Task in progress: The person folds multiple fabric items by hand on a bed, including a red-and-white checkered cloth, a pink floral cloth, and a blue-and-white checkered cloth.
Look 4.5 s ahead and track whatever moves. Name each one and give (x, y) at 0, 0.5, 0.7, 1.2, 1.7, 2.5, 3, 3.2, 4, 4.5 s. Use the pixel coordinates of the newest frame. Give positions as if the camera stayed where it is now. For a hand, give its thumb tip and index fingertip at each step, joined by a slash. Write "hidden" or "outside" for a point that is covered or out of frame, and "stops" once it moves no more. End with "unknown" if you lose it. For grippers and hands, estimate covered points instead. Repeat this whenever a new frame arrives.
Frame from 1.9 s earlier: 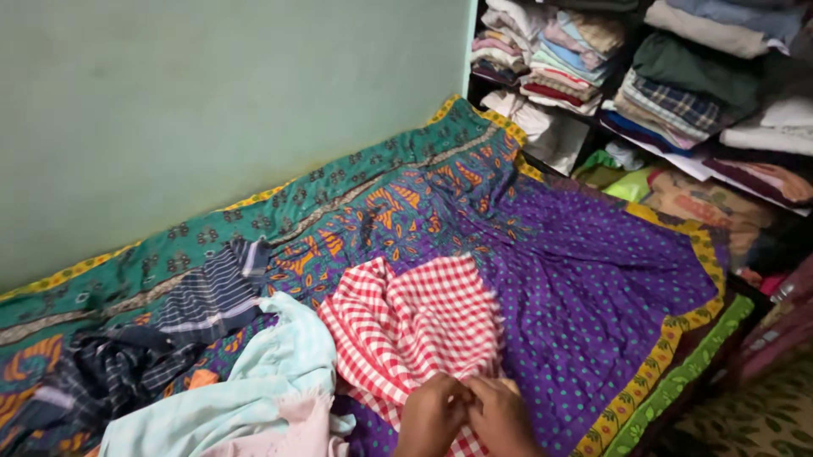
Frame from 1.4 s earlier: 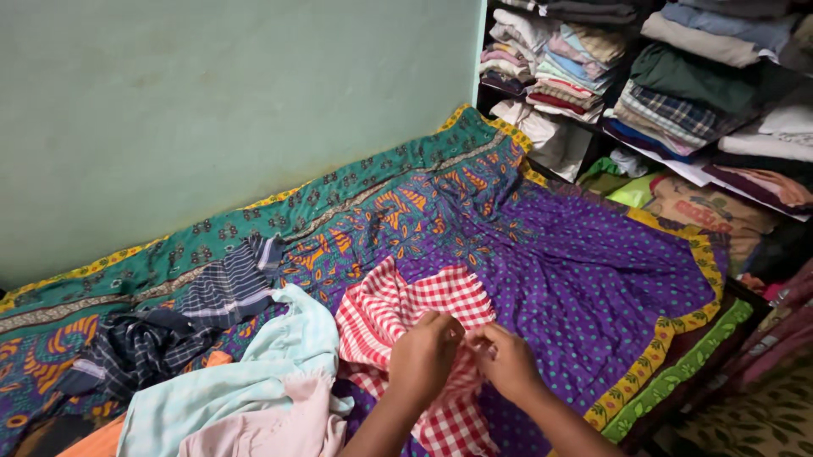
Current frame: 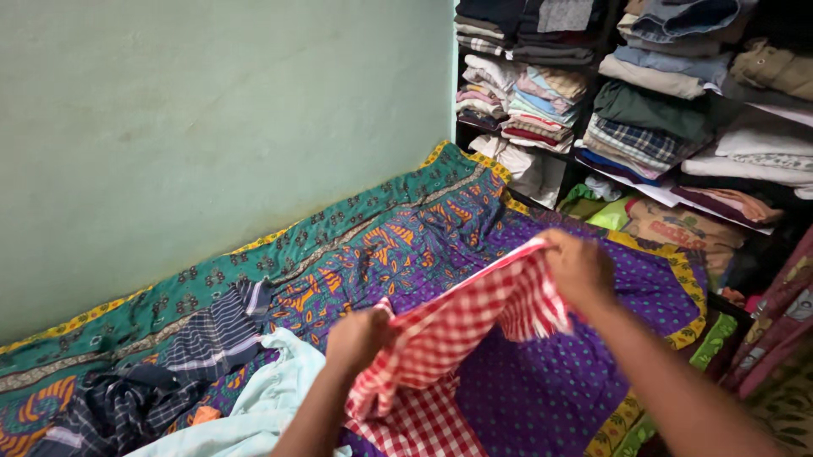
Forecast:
red-and-white checkered cloth: (434, 349) (458, 350) (459, 376) (471, 327) (472, 344) (483, 350) (475, 396) (477, 392) (477, 392) (465, 391)
left hand: (395, 332)/(381, 333) (398, 330)/(393, 333) (476, 298)/(467, 305) (419, 345)/(406, 351) (444, 271)/(436, 270) (386, 335)/(380, 337) (464, 309)/(469, 309) (465, 319)/(469, 321) (437, 314)/(454, 326) (421, 307)/(431, 313)
right hand: (551, 250)/(539, 242) (559, 286)/(538, 265) (482, 314)/(460, 286) (539, 231)/(541, 228) (504, 280)/(493, 254) (588, 229)/(584, 221) (465, 328)/(451, 325) (473, 332)/(456, 321) (452, 302)/(458, 300) (447, 333)/(443, 327)

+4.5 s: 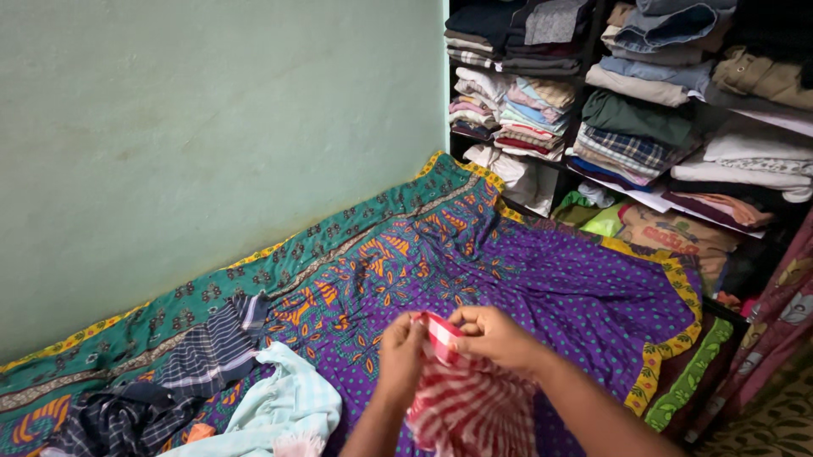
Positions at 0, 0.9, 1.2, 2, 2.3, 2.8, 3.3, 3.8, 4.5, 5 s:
red-and-white checkered cloth: (470, 404) (384, 363) (400, 377) (409, 339) (428, 340) (470, 359) (490, 367) (490, 371) (497, 327) (455, 315)
left hand: (423, 317)/(434, 322) (297, 192)/(310, 200) (236, 209)/(246, 216) (128, 262)/(134, 269) (102, 286)/(125, 289) (365, 251)/(371, 254) (463, 234)/(459, 232) (491, 252)/(496, 241) (396, 304)/(383, 299) (368, 228)/(352, 218)
right hand: (450, 344)/(446, 337) (485, 453)/(482, 439) (543, 408)/(547, 400) (681, 193)/(672, 191) (748, 200)/(737, 203) (549, 224)/(557, 222) (475, 242)/(476, 235) (483, 258)/(474, 249) (558, 221)/(547, 209) (579, 211)/(577, 200)

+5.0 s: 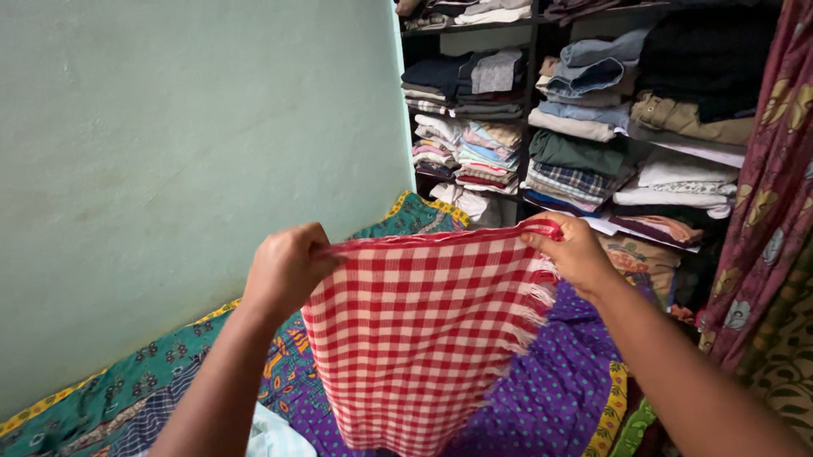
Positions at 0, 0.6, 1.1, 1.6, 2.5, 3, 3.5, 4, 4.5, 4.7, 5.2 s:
red-and-white checkered cloth: (419, 336) (462, 359) (482, 354) (464, 357) (483, 358) (462, 365) (489, 347) (498, 340) (481, 381) (449, 349) (441, 356)
left hand: (337, 260)/(322, 251) (362, 353)/(369, 350) (410, 341)/(405, 272) (446, 278)/(401, 250) (436, 304)/(427, 285) (462, 301)/(452, 287) (429, 427)/(427, 411) (439, 397)/(449, 394) (429, 351)/(467, 351) (390, 299)/(427, 298) (368, 290)/(389, 290)
right hand: (523, 238)/(520, 229) (512, 243)/(508, 237) (502, 251)/(500, 243) (466, 288)/(448, 275) (499, 261)/(481, 238) (435, 293)/(473, 281) (438, 258)/(487, 251) (425, 232)/(459, 224) (485, 254)/(488, 254) (485, 260)/(468, 261) (475, 267)/(471, 248)

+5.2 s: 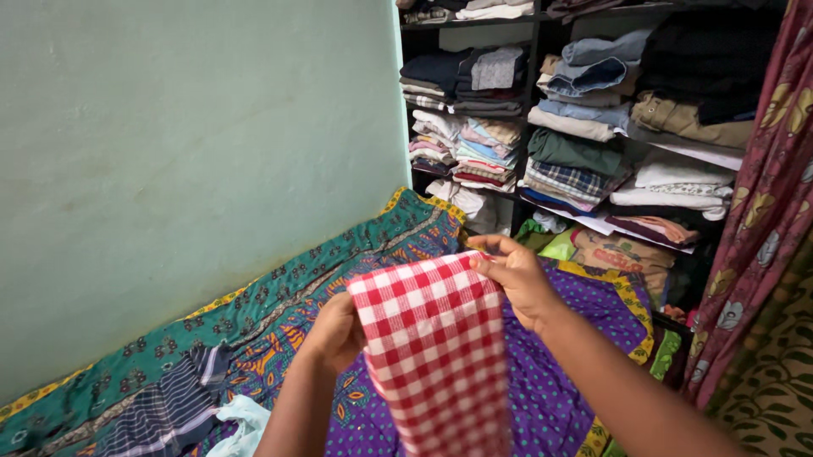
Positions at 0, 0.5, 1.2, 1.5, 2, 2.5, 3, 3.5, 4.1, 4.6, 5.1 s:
red-and-white checkered cloth: (438, 353) (438, 333) (436, 367) (431, 294) outside (436, 449) (431, 442) (438, 441) stops
left hand: (364, 285)/(385, 285) (404, 324)/(388, 258) (382, 305)/(387, 291) (387, 313)/(389, 300) outside outside (407, 447)/(396, 439) outside/(419, 436) outside outside outside
right hand: (474, 263)/(470, 243) (470, 296)/(457, 261) (471, 296)/(462, 286) (478, 312)/(470, 299) outside (459, 430)/(460, 420) outside/(462, 428) outside/(456, 440) outside outside outside

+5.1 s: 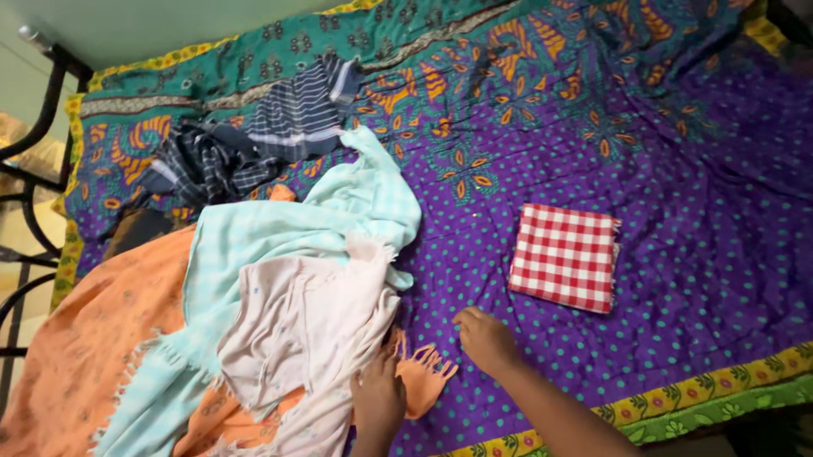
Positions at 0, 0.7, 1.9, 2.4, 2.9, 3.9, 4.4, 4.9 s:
pink floral cloth: (311, 336) (326, 331) (317, 333) (349, 305) (492, 245) (452, 262) (447, 321) (441, 293)
left hand: (398, 380)/(394, 355) (356, 351)/(334, 337) (295, 301)/(293, 291) (376, 270)/(368, 255) (206, 196)/(204, 180) (228, 230)/(225, 220) (426, 164)/(413, 147) (356, 178)/(365, 179)
right hand: (462, 325)/(457, 321) (385, 329)/(378, 319) (509, 134)/(505, 125) (520, 158)/(506, 132) outside (713, 41)/(733, 25) (456, 203)/(443, 157) (515, 178)/(490, 161)

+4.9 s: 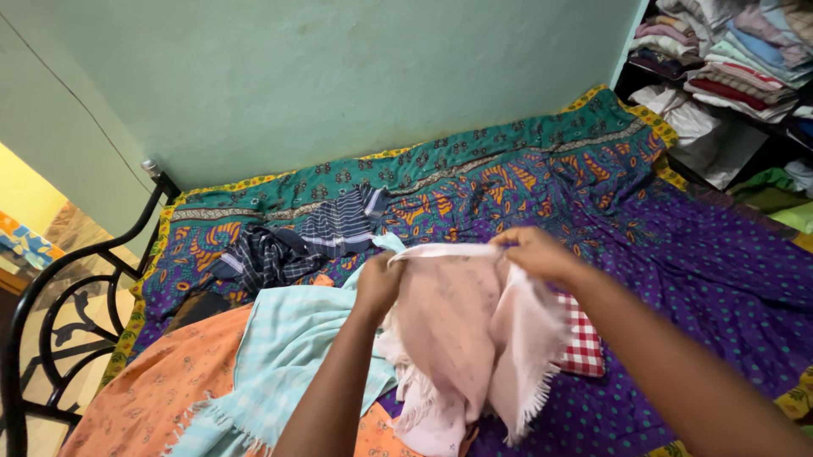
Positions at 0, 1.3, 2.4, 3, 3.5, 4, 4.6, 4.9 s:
pink floral cloth: (464, 336) (451, 383) (434, 342) (379, 313) (313, 292) (340, 270) (403, 198) (428, 251)
left hand: (401, 259)/(404, 262) (450, 286)/(440, 294) (403, 225)/(408, 227) (240, 172)/(238, 183) (144, 37)/(155, 28) (66, 119)/(65, 116) outside (60, 175)/(96, 182)
right hand: (506, 256)/(489, 248) (458, 337)/(466, 326) (445, 383)/(436, 359) (524, 312)/(521, 306) (482, 423)/(462, 400) (607, 245)/(602, 226) outside (785, 54)/(782, 42)

